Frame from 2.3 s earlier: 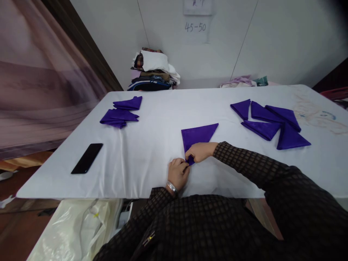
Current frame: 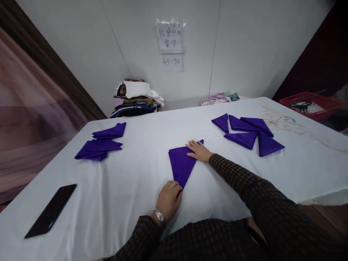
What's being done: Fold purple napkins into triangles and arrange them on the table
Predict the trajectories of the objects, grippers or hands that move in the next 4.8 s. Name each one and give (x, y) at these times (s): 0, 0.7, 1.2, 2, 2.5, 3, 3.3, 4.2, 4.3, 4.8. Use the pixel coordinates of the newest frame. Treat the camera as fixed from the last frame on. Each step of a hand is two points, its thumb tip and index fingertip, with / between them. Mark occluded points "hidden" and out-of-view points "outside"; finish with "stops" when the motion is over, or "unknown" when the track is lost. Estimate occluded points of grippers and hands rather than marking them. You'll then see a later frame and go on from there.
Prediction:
purple cloth napkin: (183, 160) (184, 160) (185, 181) (185, 175) (187, 173) (186, 168) (183, 173) (179, 180) (182, 178) (181, 178)
left hand: (180, 191)/(184, 191) (178, 192)/(184, 189) (180, 173)/(183, 177) (175, 178)/(173, 169) (183, 184)/(185, 172) (186, 188)/(186, 173) (187, 191)/(187, 173) (175, 198)/(167, 180) (183, 194)/(179, 177) (186, 196)/(179, 179)
right hand: (188, 154)/(186, 145) (188, 195)/(177, 179) (190, 179)/(188, 181) (186, 159)/(186, 156) (187, 159)/(189, 154) (166, 193)/(166, 171) (173, 175)/(177, 160) (173, 175)/(178, 160) (176, 172)/(181, 158) (175, 175)/(178, 159)

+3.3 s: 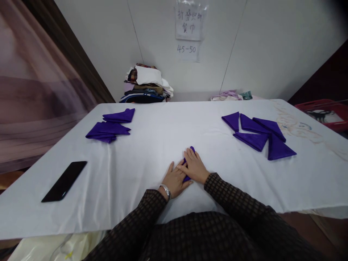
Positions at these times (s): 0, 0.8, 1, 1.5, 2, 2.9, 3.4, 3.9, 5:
purple cloth napkin: (189, 165) (184, 171) (187, 170) (186, 170) (186, 171) (191, 165) (191, 167) (189, 166) (186, 166)
left hand: (191, 182)/(192, 165) (179, 187)/(172, 170) (187, 185)/(184, 168) (189, 186)/(183, 170) (188, 184)/(183, 172) (184, 179)/(184, 173) (184, 179)/(184, 173) (177, 172)/(177, 164) (191, 172)/(188, 161)
right hand: (179, 166)/(184, 152) (178, 166)/(184, 152) (181, 163)/(187, 151) (180, 166)/(185, 151) (178, 170)/(179, 155) (188, 145)/(189, 149) (189, 147)/(190, 149) (196, 149)/(197, 150) (189, 167)/(186, 155)

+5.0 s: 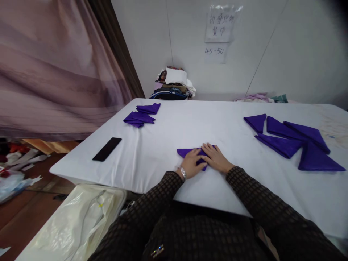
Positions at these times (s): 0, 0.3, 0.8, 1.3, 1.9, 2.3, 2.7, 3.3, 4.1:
left hand: (203, 162)/(201, 152) (178, 152)/(178, 144) (181, 156)/(183, 152) (180, 161)/(181, 159) (182, 161)/(182, 159) (181, 167)/(181, 166) (180, 168)/(183, 167) (183, 168)/(193, 162) (180, 153)/(181, 150)
right hand: (201, 157)/(200, 147) (200, 159)/(200, 147) (200, 177)/(196, 162) (204, 174)/(198, 166) (204, 153)/(204, 145) (204, 154)/(203, 147) (210, 147)/(210, 139) (216, 151)/(207, 144) (214, 152)/(219, 158)

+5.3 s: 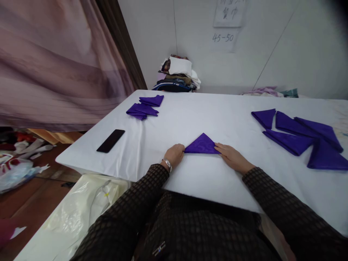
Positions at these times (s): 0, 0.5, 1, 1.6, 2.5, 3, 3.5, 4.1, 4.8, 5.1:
left hand: (181, 152)/(184, 152) (181, 153)/(185, 153) (176, 155)/(183, 154) (208, 154)/(210, 142) (207, 152)/(208, 142) (206, 153)/(207, 141) (201, 152)/(205, 141) (204, 152)/(203, 139) unknown
right hand: (221, 153)/(212, 147) (218, 160)/(212, 147) (217, 162)/(212, 149) (217, 162)/(212, 149) (224, 153)/(221, 145) (213, 159)/(213, 145) (195, 147)/(199, 134) (203, 151)/(206, 136) stops

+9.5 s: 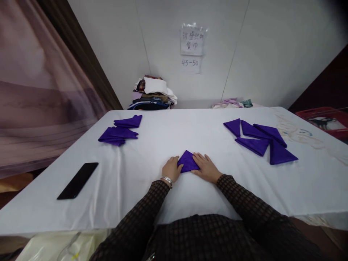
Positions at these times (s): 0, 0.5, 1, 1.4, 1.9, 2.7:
purple cloth napkin: (188, 162) (190, 163) (188, 163) (191, 162) (191, 163) (235, 147)
left hand: (180, 164)/(179, 157) (194, 175)/(189, 160) (192, 175)/(189, 160) (188, 164)/(185, 157) (188, 167)/(188, 163) (218, 154)/(215, 151)

